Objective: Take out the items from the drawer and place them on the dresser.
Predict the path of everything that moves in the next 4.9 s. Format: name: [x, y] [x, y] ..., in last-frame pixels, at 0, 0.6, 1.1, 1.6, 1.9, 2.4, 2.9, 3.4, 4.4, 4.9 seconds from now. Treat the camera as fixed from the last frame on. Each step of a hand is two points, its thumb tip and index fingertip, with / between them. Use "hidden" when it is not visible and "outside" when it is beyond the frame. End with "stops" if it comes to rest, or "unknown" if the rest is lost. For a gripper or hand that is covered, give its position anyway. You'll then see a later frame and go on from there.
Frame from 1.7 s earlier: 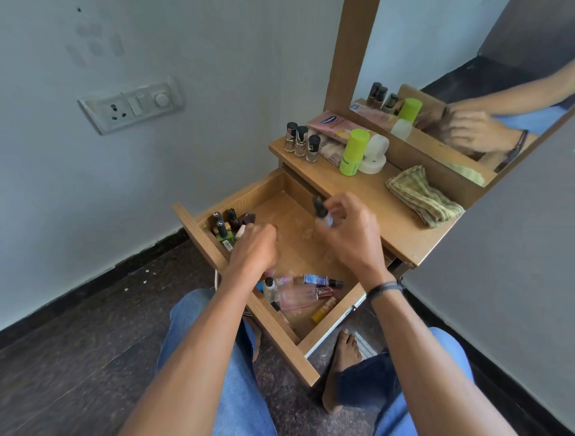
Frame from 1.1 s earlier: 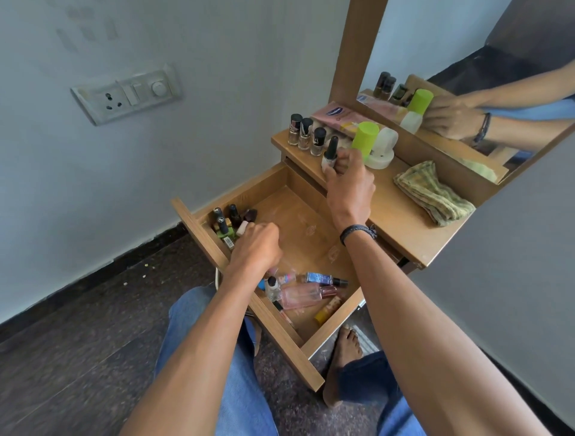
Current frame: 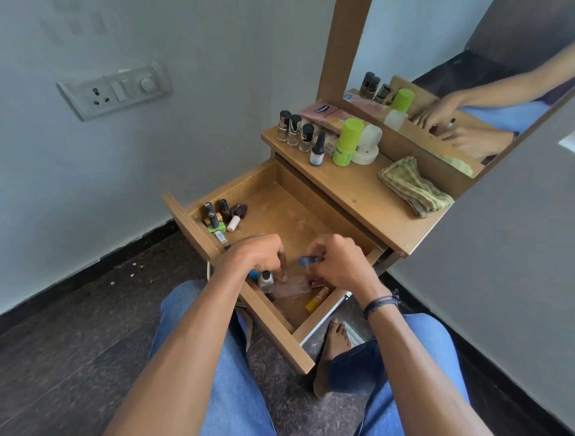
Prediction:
small blue spray bottle: [310, 261] [335, 153] stops
lip balm with blue cap: [267, 274] [263, 275] [280, 259] [282, 246] [289, 228] [354, 170] [355, 169] [370, 163] [352, 161] [352, 161]
pink lip balm with red cap: hidden hidden hidden [255, 262] [255, 262] [255, 262] [267, 246] [278, 230] [335, 160] [348, 162]
left hand: [284, 280]/[283, 273] [285, 275]/[289, 265] [278, 254]/[292, 251] [284, 228]/[292, 225] [285, 216]/[289, 210] [261, 245]/[281, 237] [253, 255]/[262, 250] [272, 233]/[282, 234] [338, 174]/[333, 153] [346, 176]/[336, 156]
right hand: [313, 266]/[308, 256] [324, 167]/[337, 151] [328, 199]/[338, 189] [293, 283]/[295, 269] [283, 239]/[289, 233] [347, 170]/[354, 165] [347, 168]/[354, 165] [367, 166]/[380, 159] [357, 184]/[360, 168] [356, 182]/[359, 167]

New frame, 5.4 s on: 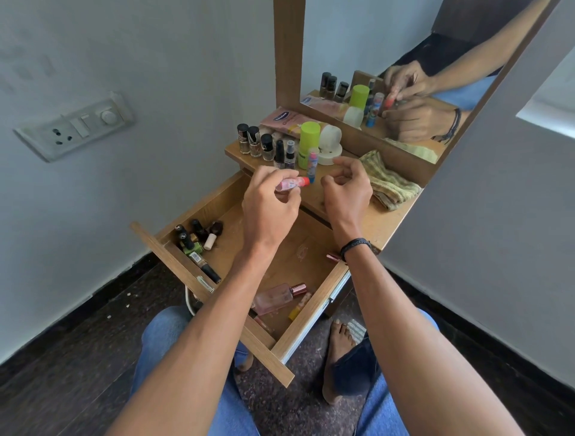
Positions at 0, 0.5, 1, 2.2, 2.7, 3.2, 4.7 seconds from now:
pink lip balm with red cap: [293, 183] [302, 169] [307, 169] [301, 166] stops
pink perfume bottle: [276, 298] [276, 298] [276, 298] [275, 297] [270, 297] [314, 205] [328, 165]
clear glass perfume bottle: hidden hidden hidden [249, 303] [260, 266] [272, 224] [314, 175]
left hand: [296, 189]/[294, 172] [308, 170]/[293, 152] [305, 184]/[297, 163] [268, 285]/[257, 269] [244, 292]/[253, 277] [283, 230]/[272, 207] [305, 194]/[294, 169]
right hand: [328, 180]/[332, 163] [317, 183]/[321, 165] [310, 186]/[314, 164] [296, 288]/[294, 277] [281, 294]/[271, 283] [304, 217]/[313, 200] [329, 186]/[339, 159]

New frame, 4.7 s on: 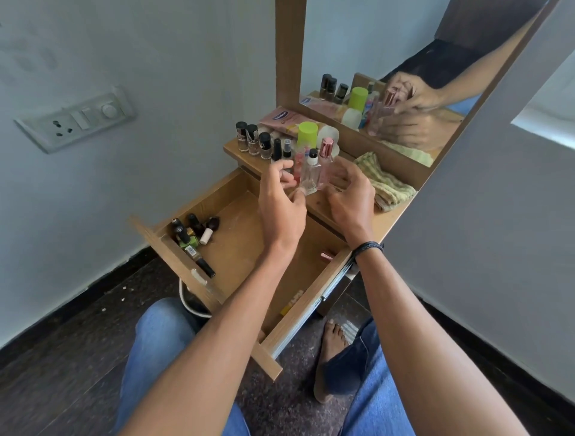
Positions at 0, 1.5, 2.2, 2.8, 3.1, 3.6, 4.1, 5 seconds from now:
pink perfume bottle: [324, 165] [314, 171] stops
lip balm with yellow cap: [291, 303] [283, 274] [308, 232] [327, 188] [326, 186] [309, 194] stops
peach lip gloss with black cap: hidden hidden hidden [282, 301] [286, 289] [278, 271] [275, 270] [266, 253]
metallic pink perfume cap: [328, 255] [328, 255] [328, 255] [328, 255] [328, 255] hidden hidden [327, 136]
left hand: [301, 193]/[290, 167] [245, 305]/[247, 310] [257, 308]/[260, 313] [278, 303]/[267, 302] [287, 295]/[271, 292] [282, 279]/[266, 279] [279, 277]/[263, 280] [266, 261]/[260, 243]
right hand: [325, 185]/[336, 159] [287, 271]/[288, 252] [314, 220]/[326, 206] [326, 192]/[338, 173] [320, 198]/[334, 179] [310, 252]/[306, 250] [313, 243]/[310, 246] [321, 143]/[311, 129]

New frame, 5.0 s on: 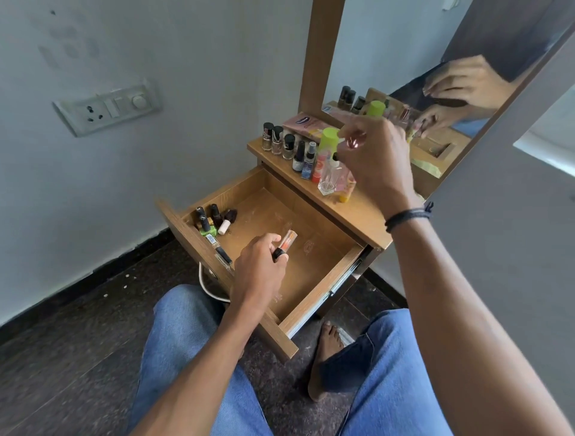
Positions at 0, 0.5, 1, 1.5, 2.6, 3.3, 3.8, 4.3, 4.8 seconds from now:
peach lip gloss with black cap: [285, 245] [285, 244] [286, 242] [290, 248] [347, 190] stops
metallic pink perfume cap: [352, 142] [338, 153] [337, 155] stops
dark nail polish with white cap: [226, 222] [226, 222] [226, 222] [226, 222] [226, 222] [226, 222] [234, 223] [241, 223] [249, 224]
left hand: [284, 252]/[279, 236] [284, 252]/[279, 237] [285, 252]/[281, 237] [287, 254]/[280, 228] [283, 251]/[286, 244] [212, 220]/[218, 210] [226, 228]/[225, 221] [245, 222]/[241, 216] [252, 222]/[247, 219]
right hand: [348, 147]/[340, 135] [352, 156]/[332, 142] [340, 170]/[330, 164] [296, 249]/[292, 242] [334, 196]/[342, 202] [340, 198]/[342, 202] [340, 207]/[341, 211] [336, 208]/[338, 211] [250, 237]/[250, 220]

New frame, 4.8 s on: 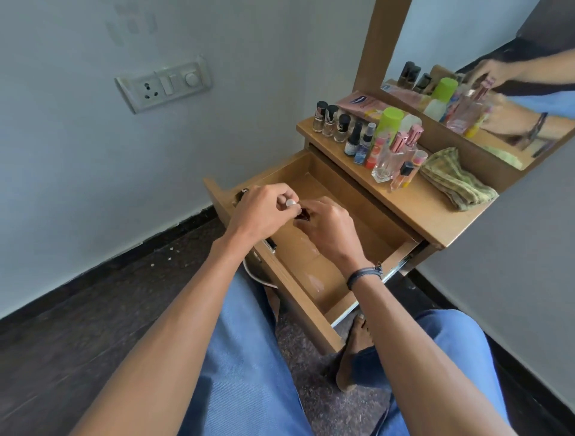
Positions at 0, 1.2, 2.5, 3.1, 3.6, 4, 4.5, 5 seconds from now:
dark nail polish with white cap: [295, 208] [283, 197] [436, 184] [448, 178] stops
dark nail polish with black cap: hidden [274, 199] [420, 179] stops
green nail polish with black cap: hidden hidden [264, 213] [315, 219] [404, 216] [438, 202] [442, 201] [441, 198]
left hand: [299, 206]/[294, 203] [256, 206]/[251, 192] [258, 207]/[257, 204] [313, 213]/[310, 207] [410, 206]/[408, 195] [447, 196]/[447, 186] [436, 195]/[450, 174] [425, 188]/[445, 173]
right hand: [295, 221]/[296, 204] [274, 199]/[276, 198] [412, 194]/[432, 180] [373, 230]/[383, 208] [384, 228]/[402, 204] [422, 215]/[441, 198] [425, 214]/[443, 201] [425, 209]/[446, 199]

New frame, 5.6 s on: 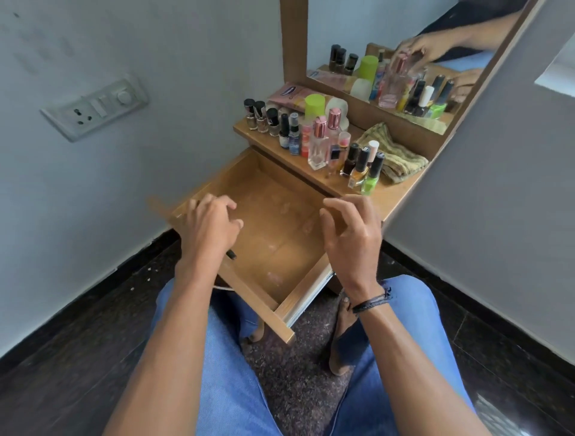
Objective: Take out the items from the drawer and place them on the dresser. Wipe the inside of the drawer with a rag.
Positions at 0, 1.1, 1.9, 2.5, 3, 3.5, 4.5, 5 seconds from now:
clear nail polish with black cap: [230, 253] [230, 253] [242, 259] [290, 214] [385, 196] [382, 188] stops
green striped rag: [394, 154] [394, 154] [394, 154] [394, 154] [394, 154] [394, 154] [430, 173] [353, 258]
left hand: [239, 221]/[232, 205] [234, 245]/[231, 240] [233, 238]/[233, 230] [252, 216]/[242, 224] [248, 218]/[239, 224] [248, 217]/[238, 223] [244, 217]/[238, 224] [203, 226]/[212, 208]
right hand: [328, 210]/[330, 202] [282, 249]/[283, 244] [248, 259]/[253, 255] [284, 214]/[297, 218] [386, 194]/[394, 201] [402, 188]/[405, 167] [442, 182]/[442, 176] [364, 257]/[361, 259]

